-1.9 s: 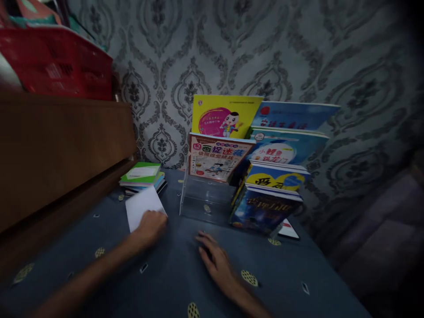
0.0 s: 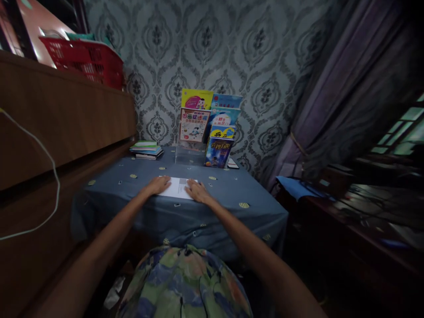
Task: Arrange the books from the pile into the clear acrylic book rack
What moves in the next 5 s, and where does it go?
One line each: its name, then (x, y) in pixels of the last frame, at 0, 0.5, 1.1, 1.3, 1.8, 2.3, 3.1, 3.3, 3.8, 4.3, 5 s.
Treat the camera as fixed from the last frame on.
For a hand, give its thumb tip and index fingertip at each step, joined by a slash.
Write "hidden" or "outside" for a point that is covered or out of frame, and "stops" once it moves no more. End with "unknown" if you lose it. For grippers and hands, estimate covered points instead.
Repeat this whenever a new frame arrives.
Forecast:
white booklet with grey lines: (177, 187) (174, 188) (177, 190) (176, 190) (177, 189) (177, 189) (180, 188) (184, 177) (183, 183) (182, 183) (180, 191)
left hand: (169, 184)/(171, 182) (163, 182)/(166, 181) (163, 183)/(165, 182) (178, 190)/(179, 190) (168, 203)/(168, 188) (166, 204)/(166, 188) (158, 188)/(161, 187) (160, 167)/(160, 164) (172, 188)/(174, 184) (171, 189)/(172, 187) (185, 198)/(190, 194)
right hand: (185, 188)/(185, 182) (169, 186)/(169, 185) (191, 189)/(192, 184) (191, 189)/(192, 184) (193, 189)/(192, 184) (173, 204)/(176, 190) (203, 193)/(200, 192) (205, 170)/(202, 170) (168, 182)/(168, 178) (197, 196)/(197, 190) (193, 184)/(194, 180)

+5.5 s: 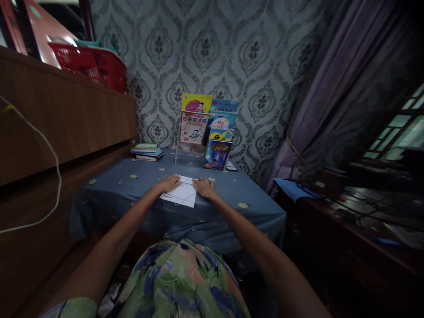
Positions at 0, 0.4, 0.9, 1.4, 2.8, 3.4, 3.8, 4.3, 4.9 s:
white booklet with grey lines: (181, 190) (181, 187) (182, 188) (182, 188) (190, 183) (192, 184) (191, 181) (189, 175) (188, 179)
left hand: (181, 183)/(182, 179) (179, 180)/(179, 179) (178, 180)/(179, 179) (187, 182)/(189, 180) (187, 177)/(185, 175) (190, 189)/(191, 181) (215, 209)/(218, 195) (201, 186)/(202, 179) (187, 176)/(184, 166)
right hand: (194, 183)/(193, 180) (177, 188)/(179, 182) (189, 182)/(189, 180) (189, 183)/(190, 181) (203, 191)/(199, 188) (199, 178)/(197, 174) stops

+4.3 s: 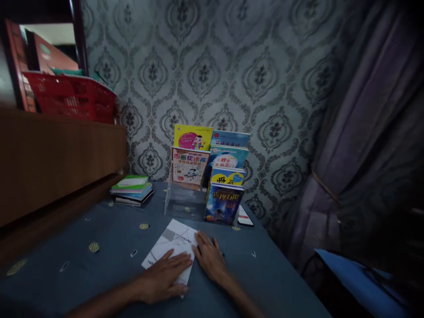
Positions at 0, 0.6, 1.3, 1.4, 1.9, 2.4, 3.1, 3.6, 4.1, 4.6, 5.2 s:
white booklet with grey lines: (174, 248) (175, 250) (174, 252) (174, 252) (173, 260) (180, 262) (185, 222) (190, 181) (192, 157) (188, 165) (190, 166)
left hand: (188, 294)/(194, 263) (172, 246)/(172, 221) (171, 224)/(168, 222) (171, 222)/(168, 221) (169, 222)/(168, 219) (171, 232)/(166, 232) (172, 212)/(173, 217) (177, 176)/(179, 178) (178, 157)/(182, 153) (175, 162)/(177, 161) (176, 162)/(175, 165)
right hand: (195, 247)/(193, 235) (193, 244)/(191, 232) (189, 248)/(190, 234) (189, 250)/(189, 234) (187, 251)/(188, 235) (187, 252)/(187, 233) (199, 220)/(195, 220) (203, 184)/(200, 188) (204, 162)/(202, 164) (201, 163)/(197, 162) (202, 163)/(204, 153)

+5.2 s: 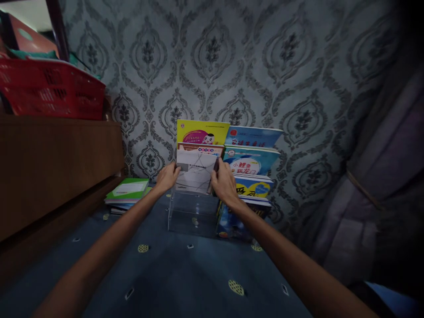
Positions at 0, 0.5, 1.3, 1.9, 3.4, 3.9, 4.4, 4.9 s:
white booklet with grey lines: (196, 170) (194, 171) (195, 172) (195, 178) stops
green children's picture book: (129, 188) (129, 188) (129, 188) (129, 188) (151, 284) (161, 287) (163, 281) (162, 282)
left hand: (179, 168)/(178, 171) (178, 167)/(177, 170) (177, 172)/(177, 170) (144, 203)/(137, 192) (164, 283)/(168, 275) (146, 249)/(145, 248) (145, 252)/(151, 247) (145, 252)/(152, 245)
right hand: (213, 170)/(215, 156) (209, 176)/(206, 162) (209, 180)/(207, 168) (208, 188)/(205, 174) (173, 267)/(167, 253) (150, 314)/(151, 279) (149, 280)/(151, 257) (183, 274)/(187, 251)

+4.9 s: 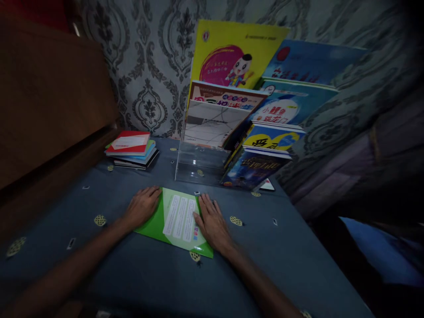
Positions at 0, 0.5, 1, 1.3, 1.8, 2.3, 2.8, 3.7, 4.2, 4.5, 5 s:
green children's picture book: (176, 219) (182, 226) (180, 237) (179, 240) (175, 270) outside (184, 269) (184, 287) (187, 302) (186, 292) (188, 274)
left hand: (157, 198)/(162, 192) (167, 209)/(167, 196) (196, 260)/(190, 222) (194, 257)/(194, 231) (184, 228)/(180, 234) (158, 203)/(168, 209) (167, 219)/(165, 210) (165, 253)/(171, 236) (164, 256)/(170, 239) (168, 248)/(171, 233) (185, 231)/(183, 220)
right hand: (194, 213)/(196, 197) (197, 224)/(200, 206) (202, 219)/(199, 206) (203, 222)/(202, 207) (218, 220)/(206, 221) (204, 268)/(202, 245) (202, 232)/(204, 221) (161, 238)/(159, 223) unknown

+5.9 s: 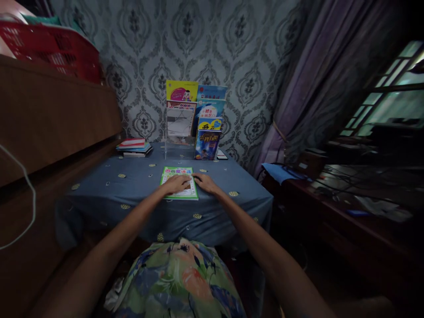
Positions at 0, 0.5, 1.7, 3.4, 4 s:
left hand: (189, 184)/(192, 180) (189, 194)/(194, 187) (160, 190)/(164, 188) (166, 174)/(165, 171) (166, 175)/(164, 171)
right hand: (194, 179)/(189, 175) (194, 178)/(190, 175) (192, 180)/(189, 176) (180, 172)/(182, 168) (183, 180)/(184, 175)

